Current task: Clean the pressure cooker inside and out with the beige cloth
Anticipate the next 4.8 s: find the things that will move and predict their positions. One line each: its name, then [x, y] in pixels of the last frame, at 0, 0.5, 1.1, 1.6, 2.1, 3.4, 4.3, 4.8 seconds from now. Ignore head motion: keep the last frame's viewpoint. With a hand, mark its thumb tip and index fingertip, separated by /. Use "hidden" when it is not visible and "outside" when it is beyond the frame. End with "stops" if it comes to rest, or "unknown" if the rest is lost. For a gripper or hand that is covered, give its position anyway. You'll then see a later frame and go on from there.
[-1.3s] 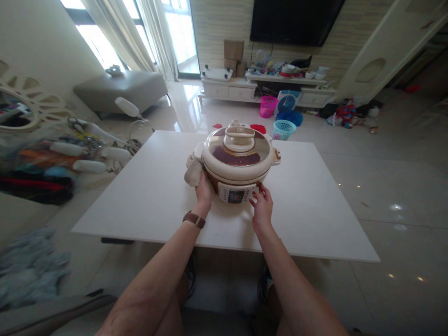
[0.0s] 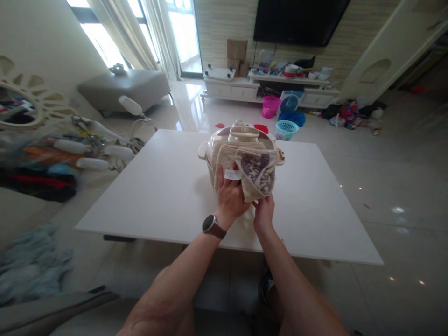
beige patterned cloth: [246, 168] [200, 150] [196, 156] [197, 156] [197, 157] [195, 178] [210, 185] [201, 176]
left hand: [256, 192]/[254, 177] [212, 159]/[204, 152] [209, 164]/[204, 158] [211, 165]/[206, 160] [212, 165]/[207, 159] [203, 174]/[204, 170] [226, 190]/[216, 182] [213, 179]/[205, 172]

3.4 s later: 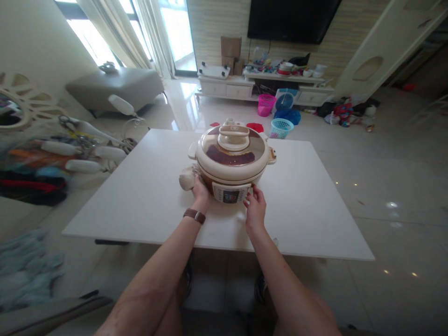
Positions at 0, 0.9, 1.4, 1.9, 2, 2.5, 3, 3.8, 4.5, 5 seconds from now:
beige patterned cloth: [188, 178] [201, 186] [192, 176] [185, 168] [182, 166] [186, 168] [186, 171] [199, 144] [209, 157] [242, 175]
left hand: [195, 174]/[197, 171] [217, 190]/[208, 182] [204, 179]/[197, 172] [195, 167]/[196, 161] [193, 166]/[193, 160] [196, 169]/[192, 164] [195, 170]/[192, 164] [212, 157]/[203, 149] [222, 176]/[217, 167] [250, 203]/[249, 184]

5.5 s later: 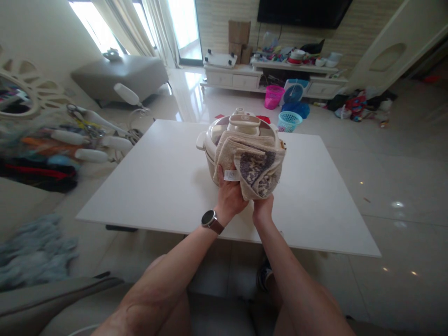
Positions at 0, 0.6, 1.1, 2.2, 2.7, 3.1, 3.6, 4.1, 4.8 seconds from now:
beige patterned cloth: [251, 163] [218, 149] [207, 144] [194, 160] [193, 159] [196, 165] [210, 184] [226, 167] [254, 186]
left hand: [252, 190]/[255, 175] [227, 166]/[220, 154] [216, 158]/[208, 150] [203, 163]/[205, 159] [201, 160]/[204, 155] [203, 165]/[207, 159] [223, 186]/[217, 179] [244, 188]/[240, 181] [234, 189]/[247, 186]

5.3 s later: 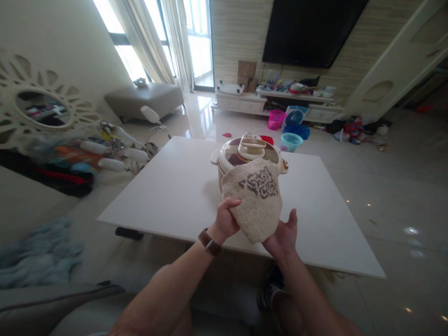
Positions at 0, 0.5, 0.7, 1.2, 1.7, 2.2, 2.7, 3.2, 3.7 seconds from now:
beige patterned cloth: [253, 198] [283, 199] [321, 195] [295, 196] [277, 197] [267, 206] [253, 208] [263, 189] [273, 168]
left hand: [239, 201]/[250, 189] [258, 206]/[267, 199] [261, 205]/[267, 206] [227, 185]/[231, 189] [217, 180]/[220, 181] [216, 180]/[219, 180] [213, 176]/[218, 174] [220, 178]/[221, 171] [221, 178]/[221, 170]
right hand: [293, 207]/[266, 200] [303, 205]/[293, 195] [326, 199]/[323, 186] unknown

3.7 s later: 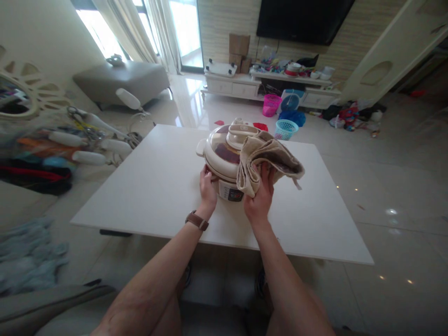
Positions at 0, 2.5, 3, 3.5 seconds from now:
beige patterned cloth: [266, 161] [267, 190] [264, 192] hidden
right hand: [247, 185]/[253, 167] [265, 187]/[262, 186] [262, 191]/[261, 188] unknown

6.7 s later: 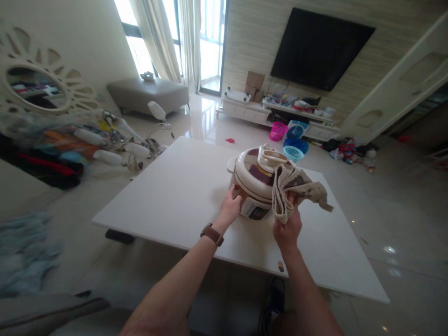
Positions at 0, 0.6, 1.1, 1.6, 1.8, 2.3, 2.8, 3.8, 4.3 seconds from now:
beige patterned cloth: [297, 189] [266, 171] [261, 172] [244, 158] [245, 161] [266, 180] [287, 165] [292, 204] hidden
left hand: [242, 197]/[238, 185] [222, 188]/[227, 189] [220, 186]/[224, 187] [212, 185]/[214, 183] [212, 185]/[214, 183] [215, 188]/[216, 186] [219, 190]/[221, 188] [228, 192]/[229, 191] [233, 188]/[233, 182]
right hand: [277, 212]/[282, 194] [255, 194]/[254, 175] [244, 192]/[241, 175] [224, 164]/[229, 162] [226, 170]/[230, 167] [268, 203]/[259, 186] [296, 174]/[297, 169] [278, 211]/[280, 200] unknown

